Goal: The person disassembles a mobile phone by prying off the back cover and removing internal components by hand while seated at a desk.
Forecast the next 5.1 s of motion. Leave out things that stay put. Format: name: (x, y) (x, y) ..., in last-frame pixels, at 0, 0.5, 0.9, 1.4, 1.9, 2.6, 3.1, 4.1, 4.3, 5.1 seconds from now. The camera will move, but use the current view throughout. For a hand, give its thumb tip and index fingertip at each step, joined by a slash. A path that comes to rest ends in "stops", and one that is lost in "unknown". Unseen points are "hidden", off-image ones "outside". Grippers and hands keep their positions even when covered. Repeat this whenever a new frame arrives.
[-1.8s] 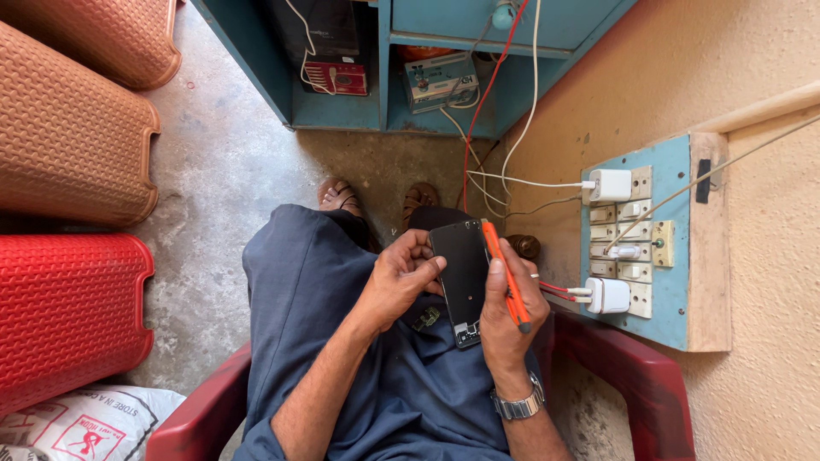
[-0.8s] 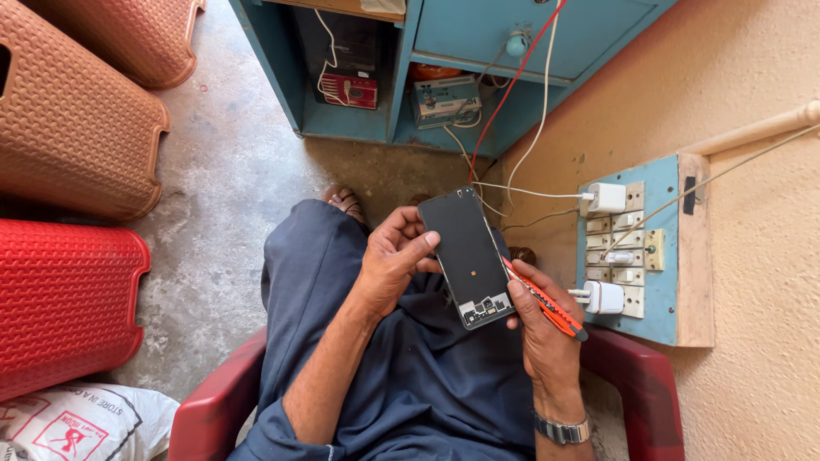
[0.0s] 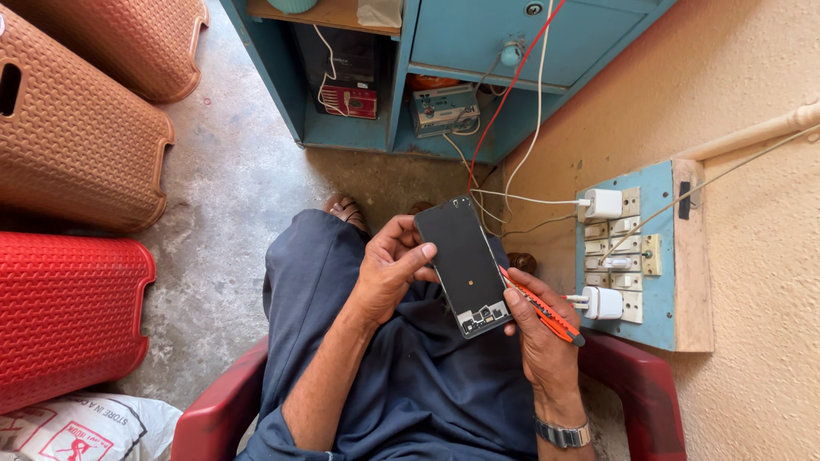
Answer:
opened smartphone chassis: (466, 268) (471, 279) (481, 260) (488, 254) (489, 255) (494, 256) (492, 254) stops
orange utility knife: (542, 307) (543, 287) (475, 280) (476, 269) (483, 272) (480, 271) (494, 273) (560, 276) (533, 275) (561, 280)
left hand: (431, 245)/(432, 226) (437, 253)/(448, 242) (449, 253)/(451, 250) (455, 250)/(449, 254) (458, 248)/(457, 249) (461, 251)/(454, 255) (460, 247)/(461, 244) (463, 248)/(465, 241) stops
right hand: (512, 294)/(512, 272) (522, 281)/(533, 255) (466, 274)/(472, 252) (465, 262)/(469, 242) (473, 263)/(477, 245) (468, 264)/(469, 244) (485, 263)/(487, 245) (566, 275)/(558, 251) (534, 273)/(532, 253) (565, 280)/(565, 258)

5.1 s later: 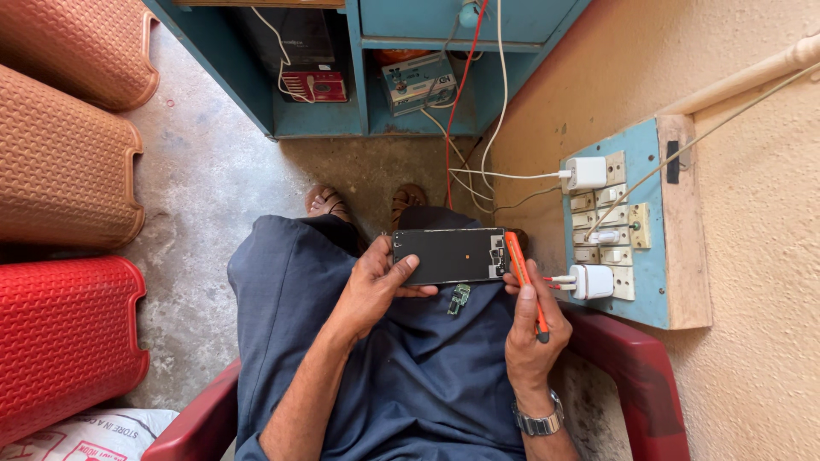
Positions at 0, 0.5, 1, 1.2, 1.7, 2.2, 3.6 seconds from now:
orange utility knife: (527, 286) (525, 286) (519, 284) (517, 284) (505, 286) (468, 290) (405, 301)
left hand: (412, 255)/(419, 245) (413, 255)/(419, 246) (409, 256)/(416, 245) (408, 257)/(415, 244) (409, 254)/(415, 244) (410, 256)/(415, 245) (404, 261)/(402, 258)
right hand: (529, 286)/(531, 259) (520, 285)/(529, 262) (514, 283)/(523, 260) (513, 282)/(523, 261) (496, 281)/(507, 260) (458, 290)/(464, 265) (398, 298)/(399, 271)

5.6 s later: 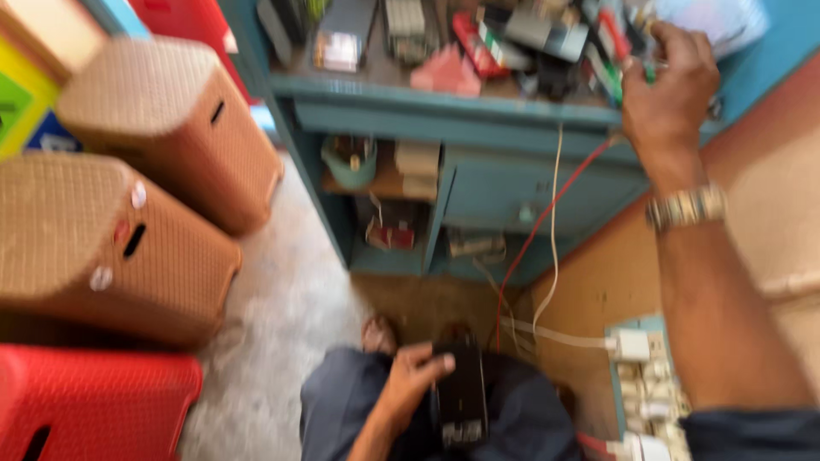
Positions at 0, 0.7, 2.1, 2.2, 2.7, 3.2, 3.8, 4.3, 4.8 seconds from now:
opened smartphone chassis: (460, 393) outside outside outside outside outside outside outside outside
left hand: (467, 349)/(476, 348) outside outside outside outside outside outside outside outside
right hand: (613, 56)/(632, 18) outside outside outside outside outside outside outside outside

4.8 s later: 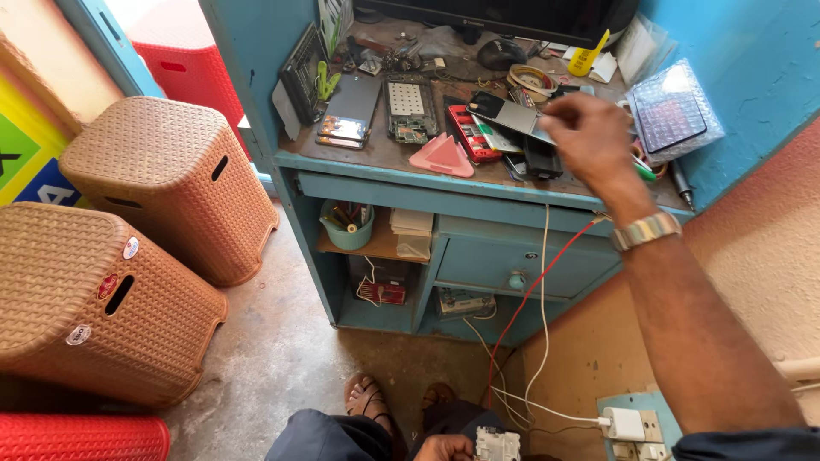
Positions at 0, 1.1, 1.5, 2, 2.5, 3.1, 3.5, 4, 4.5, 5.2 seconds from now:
opened smartphone chassis: (497, 451) outside outside outside outside outside stops
phone motherboard: hidden hidden outside (535, 451) outside outside outside outside stops
left hand: (506, 434)/(491, 447) outside outside outside outside/(467, 435) outside/(451, 435) outside/(455, 439) outside/(473, 442) outside/(477, 437) outside/(475, 447)

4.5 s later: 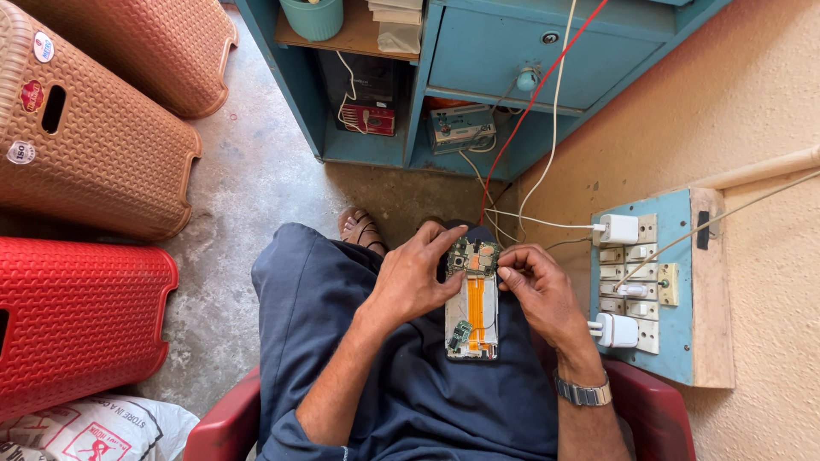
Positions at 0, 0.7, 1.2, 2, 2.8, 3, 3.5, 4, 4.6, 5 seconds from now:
phone motherboard: (473, 257) (472, 259) (474, 260) (472, 260) (470, 256) (470, 259) (472, 260) (474, 259) (473, 261) (483, 275)
left hand: (462, 276)/(463, 225) (457, 277)/(461, 233) (455, 267)/(459, 240) (451, 261)/(460, 239) (447, 258)/(455, 239) (445, 261)/(453, 241) (451, 260)/(456, 245) (457, 260)/(453, 239) (460, 263)/(449, 234) (471, 280)/(470, 249)
right hand: (502, 272)/(499, 264) (499, 271)/(497, 264) (499, 271)/(497, 264) (501, 269)/(497, 264) (502, 270)/(499, 266) (502, 268)/(498, 264) (501, 267)/(498, 262) (511, 269)/(507, 266) (502, 266)/(502, 243) (499, 269)/(494, 258)

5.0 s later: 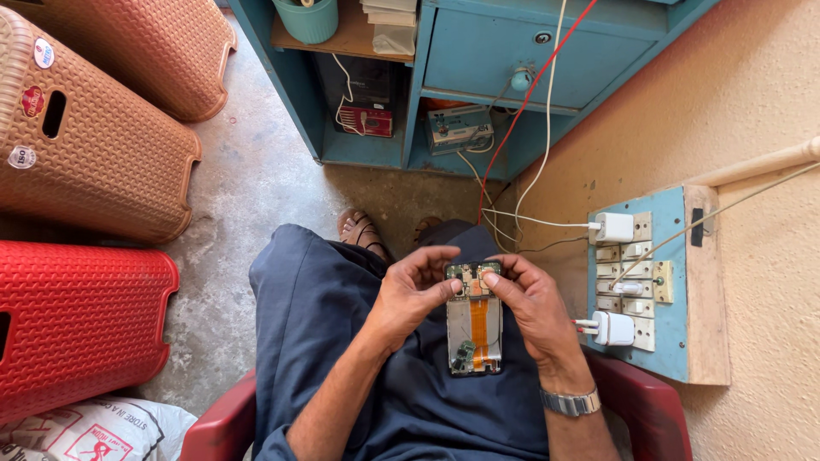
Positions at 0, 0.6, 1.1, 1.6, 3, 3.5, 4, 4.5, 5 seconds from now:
opened smartphone chassis: (474, 319) (476, 324) (470, 320) (468, 322) (471, 330) (479, 325) (475, 310) (476, 278) (469, 314)
phone motherboard: (473, 280) (476, 285) (471, 284) (472, 284) (481, 299) (487, 306) (482, 296) (478, 286) (474, 277)
left hand: (460, 286)/(460, 255) (465, 295)/(468, 279) (455, 278)/(464, 276) (463, 291)/(467, 285) (475, 303)/(470, 300) (482, 311)/(475, 303) (476, 312)/(472, 300) (466, 302)/(470, 295) (467, 284)/(458, 282)
right hand: (489, 275)/(484, 264) (493, 282)/(489, 271) (489, 280)/(485, 269) (485, 283)/(482, 275) (488, 295)/(485, 288) (493, 303)/(491, 298) (493, 312)/(499, 295) (496, 316)/(504, 303) (491, 284)/(486, 272)

